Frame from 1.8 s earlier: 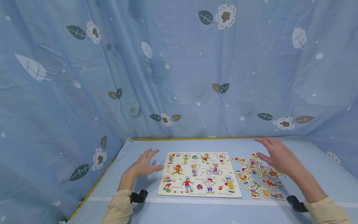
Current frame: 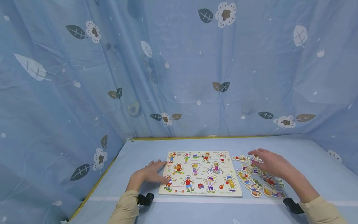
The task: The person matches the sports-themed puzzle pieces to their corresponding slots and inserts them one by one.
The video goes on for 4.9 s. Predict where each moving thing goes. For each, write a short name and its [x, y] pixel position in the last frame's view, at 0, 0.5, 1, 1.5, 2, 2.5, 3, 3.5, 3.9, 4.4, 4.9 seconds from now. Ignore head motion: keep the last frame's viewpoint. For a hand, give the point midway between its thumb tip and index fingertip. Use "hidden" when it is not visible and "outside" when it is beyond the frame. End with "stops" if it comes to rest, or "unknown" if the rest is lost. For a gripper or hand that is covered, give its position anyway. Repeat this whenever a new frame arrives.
right hand: [249, 161] [248, 169] [248, 173] [248, 173] [248, 173] [248, 173] [248, 173] [248, 173] stops

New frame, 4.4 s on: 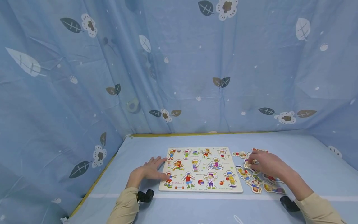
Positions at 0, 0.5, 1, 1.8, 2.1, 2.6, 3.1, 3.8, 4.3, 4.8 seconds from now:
roller-skating child puzzle piece: [251, 165] [250, 164] [248, 164] [237, 168] [230, 169] [219, 176] [212, 179] stops
right hand: [248, 168] [247, 167] [246, 166] [233, 169] [227, 170] [217, 174] [210, 177] [209, 179] stops

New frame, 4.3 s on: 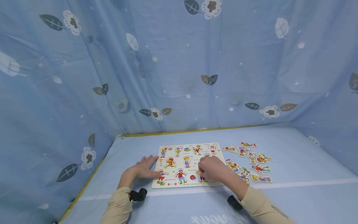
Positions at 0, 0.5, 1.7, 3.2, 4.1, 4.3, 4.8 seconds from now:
right hand: [200, 175] [199, 175] [209, 157] [244, 140] [241, 148] [241, 149] [242, 151]

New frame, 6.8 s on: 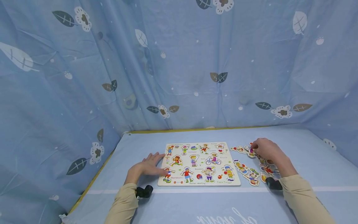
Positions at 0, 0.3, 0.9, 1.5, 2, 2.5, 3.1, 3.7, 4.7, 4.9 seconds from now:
girl on bicycle puzzle piece: [252, 151] [251, 150] [250, 148] [247, 146] [243, 146] [241, 146] [233, 150] [215, 157] [214, 160] [213, 160]
right hand: [252, 152] [252, 151] [250, 149] [247, 148] [242, 147] [240, 149] [230, 153] [215, 157] [211, 159] [210, 158]

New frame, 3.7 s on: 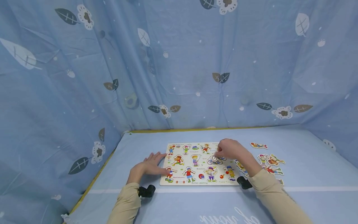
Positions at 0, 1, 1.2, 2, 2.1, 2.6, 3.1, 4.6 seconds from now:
right hand: [217, 157] [213, 158] [212, 158] [212, 159] [212, 159] [212, 160] [215, 154] [236, 148]

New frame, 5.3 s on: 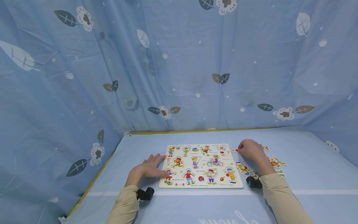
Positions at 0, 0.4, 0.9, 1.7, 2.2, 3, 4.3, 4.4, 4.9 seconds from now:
child in red shorts puzzle piece: [240, 151] [240, 151] [239, 149] [229, 147] [226, 148] [223, 150] stops
right hand: [239, 152] [239, 152] [239, 150] [225, 147] [222, 149] [221, 150] [222, 154] stops

